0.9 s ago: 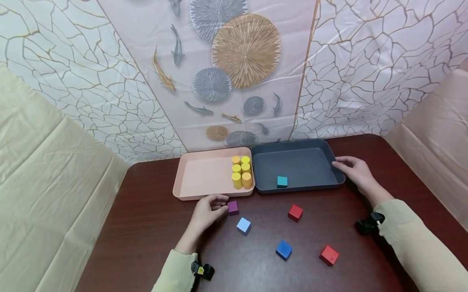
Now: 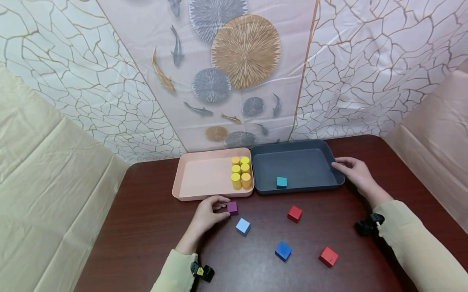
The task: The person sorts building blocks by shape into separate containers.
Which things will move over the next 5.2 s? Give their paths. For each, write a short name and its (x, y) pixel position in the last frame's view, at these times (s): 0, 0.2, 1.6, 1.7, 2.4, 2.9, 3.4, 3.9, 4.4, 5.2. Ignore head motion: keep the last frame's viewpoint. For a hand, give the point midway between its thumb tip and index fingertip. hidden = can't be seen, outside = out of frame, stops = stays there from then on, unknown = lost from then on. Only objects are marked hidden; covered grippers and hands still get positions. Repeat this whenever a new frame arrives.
purple cube: (233, 208) (233, 209) (235, 201) (236, 200) (244, 192) (253, 186) (265, 182) (276, 174) (281, 168) (282, 170)
left hand: (234, 207) (234, 207) (237, 199) (238, 198) (246, 189) (255, 183) (266, 180) (277, 172) (281, 167) (283, 168)

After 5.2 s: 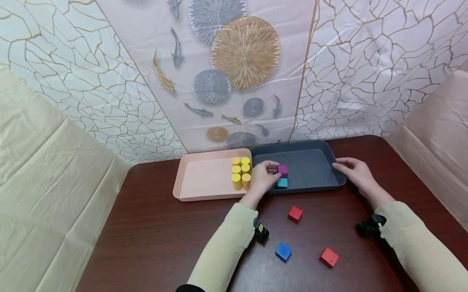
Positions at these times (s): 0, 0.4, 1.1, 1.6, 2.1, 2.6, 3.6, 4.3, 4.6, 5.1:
left hand: (284, 169) (284, 171) (285, 173) (285, 173) (284, 171) (283, 170) (282, 172) (258, 181) (251, 187) (243, 198)

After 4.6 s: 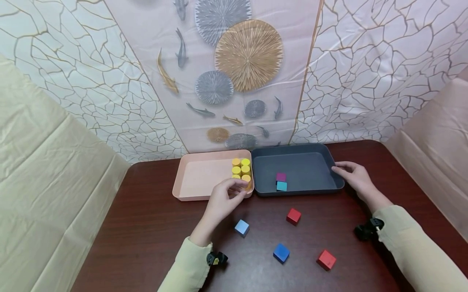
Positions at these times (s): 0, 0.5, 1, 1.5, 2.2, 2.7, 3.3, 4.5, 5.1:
light blue cube: (242, 228) (242, 228) (242, 228) (242, 228) (243, 227) (243, 226) (246, 222) (252, 207) (263, 197)
left hand: (251, 188) (243, 199) (238, 209) (244, 218) (247, 222) (248, 223) (250, 220) (256, 205) (267, 195)

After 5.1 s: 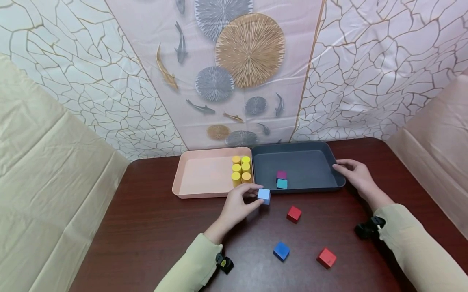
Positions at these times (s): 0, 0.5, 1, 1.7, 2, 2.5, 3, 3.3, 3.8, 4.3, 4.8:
light blue cube: (264, 195) (275, 187) (285, 179) (291, 178) (293, 179) (294, 181) stops
left hand: (267, 193) (279, 184) (288, 177) (295, 177) (295, 178) (297, 180) (297, 179) (297, 179) (296, 178) (294, 182) (291, 186)

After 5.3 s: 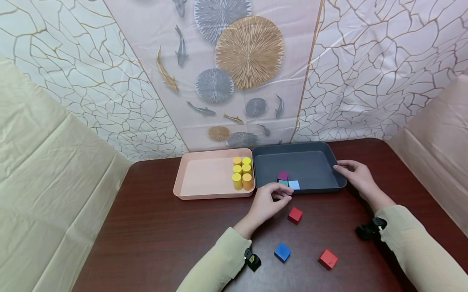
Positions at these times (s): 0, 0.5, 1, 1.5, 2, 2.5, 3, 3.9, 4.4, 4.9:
red cube: (295, 215) (295, 215) (295, 215) (295, 215) (295, 215) (296, 214) (296, 214) (297, 211) (297, 209) (298, 202)
left hand: (295, 194) (298, 200) (298, 203) (298, 206) (298, 211) (300, 212) (300, 212) (300, 209) (301, 206) (302, 200)

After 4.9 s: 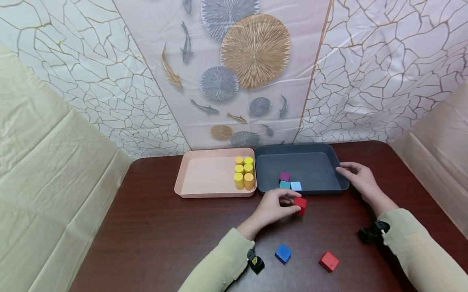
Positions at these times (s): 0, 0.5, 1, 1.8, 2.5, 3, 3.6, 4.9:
red cube: (300, 204) (298, 197) (297, 190) (296, 180) (295, 173) (297, 171) (298, 173) (296, 176)
left hand: (304, 201) (302, 195) (300, 188) (300, 179) (300, 171) stops

